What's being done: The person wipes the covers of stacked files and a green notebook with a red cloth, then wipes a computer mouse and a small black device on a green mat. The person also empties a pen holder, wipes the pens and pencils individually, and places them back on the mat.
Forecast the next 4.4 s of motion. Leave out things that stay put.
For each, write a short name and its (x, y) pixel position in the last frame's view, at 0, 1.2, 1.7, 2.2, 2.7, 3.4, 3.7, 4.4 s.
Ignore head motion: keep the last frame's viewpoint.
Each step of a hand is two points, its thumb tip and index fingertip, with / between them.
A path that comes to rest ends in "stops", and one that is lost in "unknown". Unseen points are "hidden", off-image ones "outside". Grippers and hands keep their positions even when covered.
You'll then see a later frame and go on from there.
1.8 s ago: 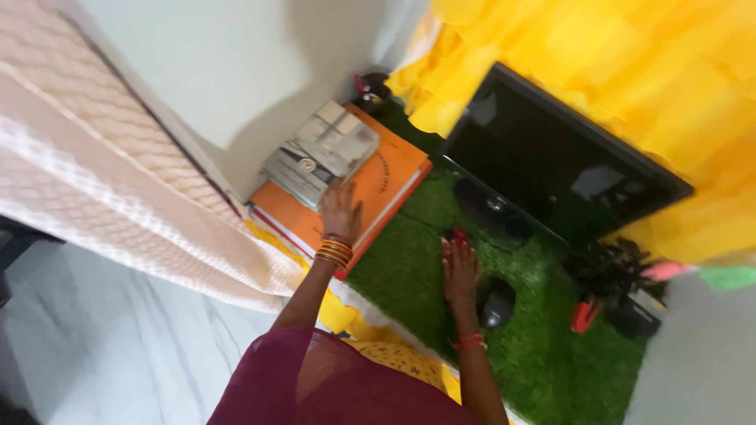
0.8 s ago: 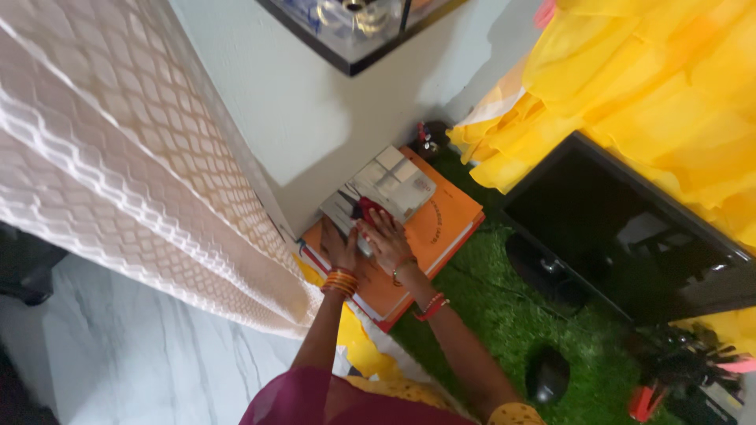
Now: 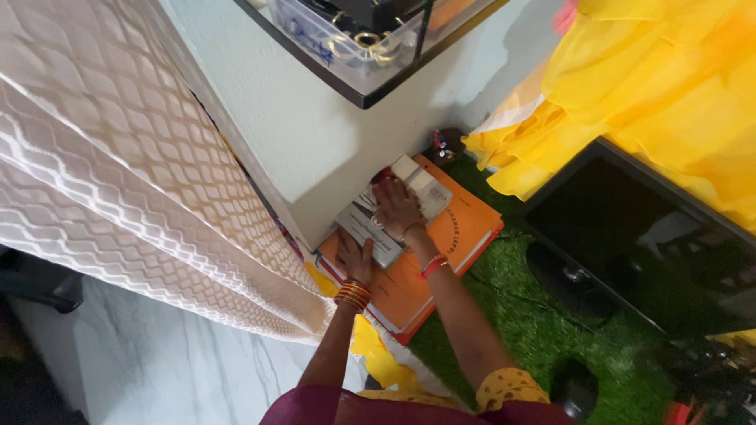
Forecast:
red cloth: (384, 181) (434, 185) (445, 198) (520, 295) (558, 316) (449, 206) (464, 236) (566, 329)
grey and white diary: (392, 209) (393, 211) (400, 227) (461, 302) (504, 332) (509, 345) (509, 345) hidden
green notebook: hidden hidden (388, 225) (388, 225) (388, 225) (417, 246) (425, 268) (510, 343)
left hand: (371, 240)/(340, 226) (367, 237)/(337, 223) (370, 252)/(350, 232) (439, 323)/(418, 301) (467, 345)/(465, 350) (391, 270)/(369, 259) (397, 294)/(374, 282) (477, 386)/(456, 335)
right hand: (376, 210)/(378, 188) (430, 205)/(430, 184) (440, 210)/(441, 192) (507, 296)/(512, 279) (559, 316)/(555, 306) (445, 214)/(449, 197) (454, 240)/(462, 223) (556, 333)/(564, 313)

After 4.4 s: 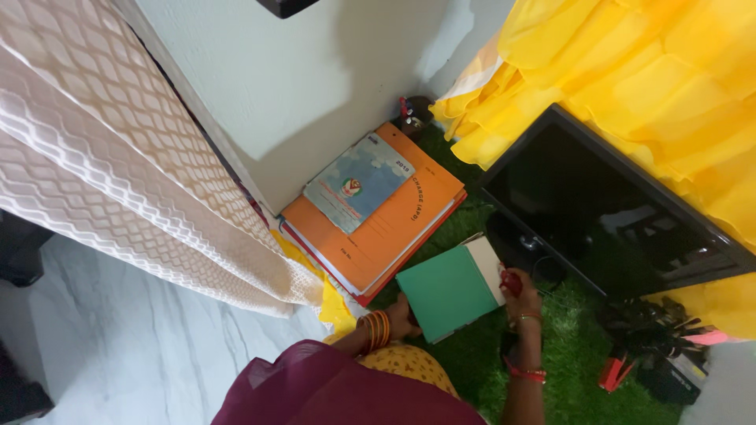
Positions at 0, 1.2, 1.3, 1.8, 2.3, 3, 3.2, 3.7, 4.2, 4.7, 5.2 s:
red cloth: (510, 282) (399, 141) (398, 136) (375, 130) (335, 162) (360, 200) (411, 188) (444, 175) (446, 176) (443, 169) (413, 148)
light blue diary: (359, 182) (359, 182) (359, 182) (359, 182) (359, 182) (359, 182) (359, 182) (359, 182) (372, 164) (370, 162) (371, 126)
left hand: (423, 331)/(409, 285) (355, 217)/(328, 198) (355, 215)/(327, 196) (355, 215)/(327, 198) (350, 217)/(325, 200) (355, 219)/(326, 201) (358, 221)/(327, 203) (362, 226)/(326, 207) (349, 209)/(347, 189) (364, 212)/(372, 199) (338, 174)/(344, 165)
right hand: (502, 286)/(511, 267) (395, 164)/(394, 141) (393, 157)/(393, 133) (370, 155)/(367, 133) (338, 191)/(326, 170) (375, 224)/(355, 208) (411, 212)/(404, 192) (438, 192)/(436, 167) (438, 188)/(438, 165) (435, 187)/(436, 163) (401, 167)/(403, 144)

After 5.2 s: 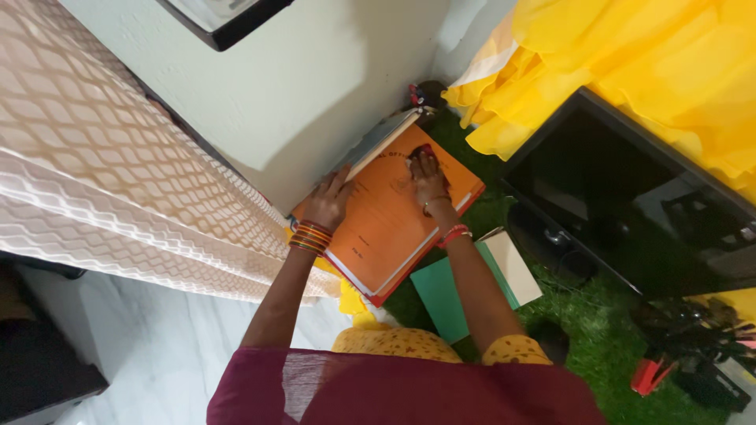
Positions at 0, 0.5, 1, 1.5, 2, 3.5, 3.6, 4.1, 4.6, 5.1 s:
red cloth: (422, 155) (367, 188) (366, 229) (386, 260) (379, 269) (310, 209) (315, 214) (359, 256) (398, 225) (385, 216)
light blue diary: (372, 145) (369, 148) (372, 166) (376, 181) (376, 185) (376, 185) (376, 185) (377, 190) (381, 187) (371, 177)
left hand: (345, 191)/(350, 182) (333, 196)/(348, 181) (350, 218)/(354, 185) (370, 228)/(374, 213) (377, 232)/(379, 219) (292, 232)/(287, 223) (296, 229)/(291, 220) (354, 223)/(330, 216) (354, 214)/(323, 201) (352, 216)/(325, 203)
right hand: (411, 175)/(411, 152) (366, 211)/(351, 189) (351, 245)/(334, 234) (361, 279)/(347, 270) (377, 293)/(354, 278) (317, 237)/(295, 218) (329, 244)/(303, 224) (378, 285)/(357, 269) (405, 217)/(402, 211) (393, 204)/(390, 208)

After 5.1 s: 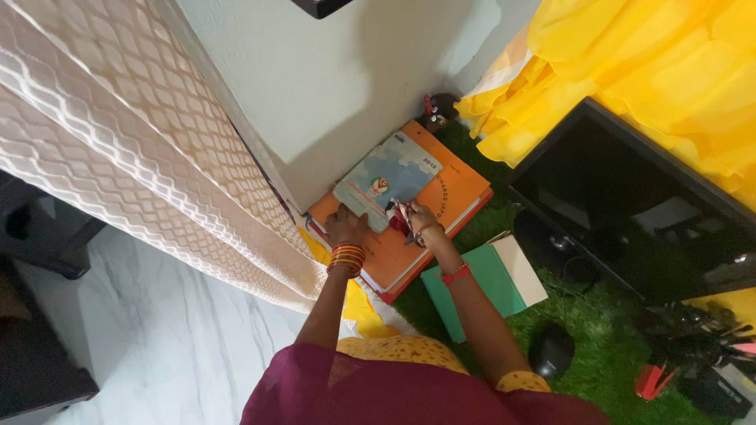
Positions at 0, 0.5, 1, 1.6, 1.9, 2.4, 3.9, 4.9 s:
red cloth: (399, 218) (428, 202) (449, 182) (413, 212) (390, 238) (374, 273) (480, 257) (467, 309)
left hand: (368, 217)/(342, 203) (368, 218)/(345, 204) (366, 219)/(345, 204) (363, 221)/(346, 207) (356, 218)/(349, 203) (357, 227)/(359, 214) (434, 283)/(432, 269) (434, 282)/(427, 274)
right hand: (407, 207)/(404, 211) (437, 192)/(434, 188) (451, 194)/(450, 175) (423, 240)/(412, 215) (399, 270)/(390, 245) (388, 296)/(377, 280) (481, 275)/(475, 254) (475, 333)/(465, 312)

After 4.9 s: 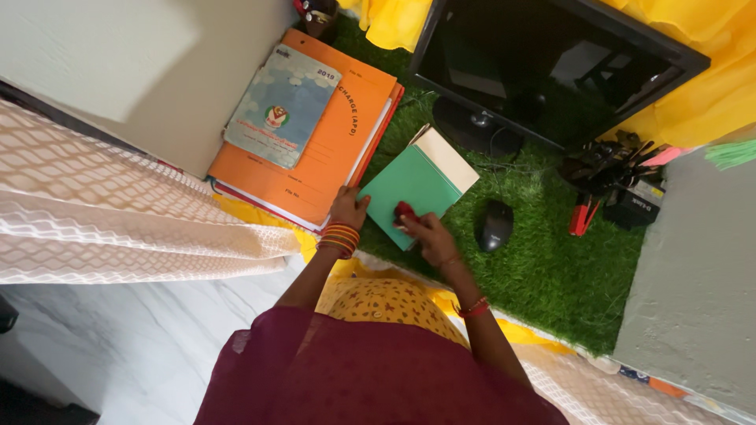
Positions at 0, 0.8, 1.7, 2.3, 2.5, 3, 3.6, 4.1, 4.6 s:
red cloth: (404, 215) (432, 221) (416, 199) (365, 143) (336, 126) (301, 108) (309, 120) (456, 149) (434, 129)
green notebook: (417, 188) (421, 186) (382, 177) (321, 137) (291, 119) (268, 96) (270, 95) (274, 83) (274, 83)
left hand: (367, 197)/(358, 192) (386, 201)/(373, 187) (359, 213)/(340, 185) (302, 178)/(276, 159) (277, 160)/(258, 148) (252, 131)/(235, 128) (250, 135)/(226, 128) (376, 202)/(358, 183) (379, 202)/(369, 194)
right hand: (419, 235)/(403, 220) (434, 231)/(433, 216) (420, 209)/(421, 187) (371, 144)/(366, 127) (340, 122)/(335, 104) (305, 104)/(298, 90) (309, 114)/(301, 101) (459, 151)/(456, 135) (435, 149)/(433, 133)

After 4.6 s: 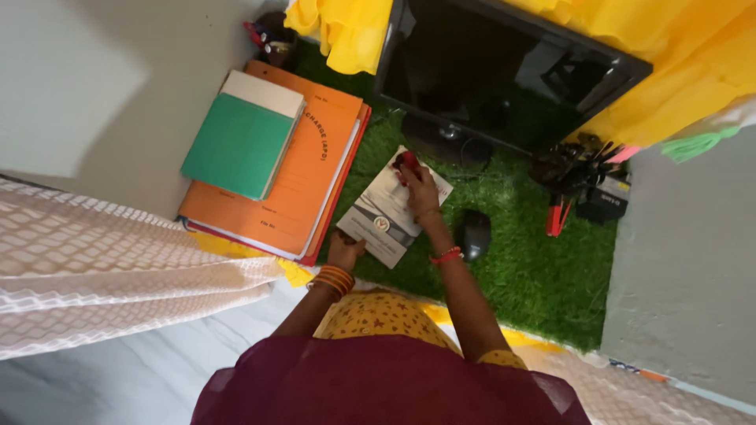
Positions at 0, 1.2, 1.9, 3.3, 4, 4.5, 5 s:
red cloth: (406, 164) (421, 237) (393, 194) (269, 143) (265, 136) (241, 103) (197, 61)
grey and white diary: (393, 208) (408, 203) (346, 184) (214, 134) (202, 126) (192, 125) (192, 125)
left hand: (363, 240)/(352, 233) (384, 228)/(374, 215) (328, 223)/(318, 213) (193, 170)/(157, 170) (184, 166)/(144, 176) (180, 170)/(142, 175) (179, 172)/(145, 178)
right hand: (410, 182)/(406, 168) (427, 240)/(424, 232) (405, 183)/(397, 180) (275, 130)/(276, 124) (268, 117)/(274, 115) (245, 113)/(229, 92) (204, 76)/(184, 58)

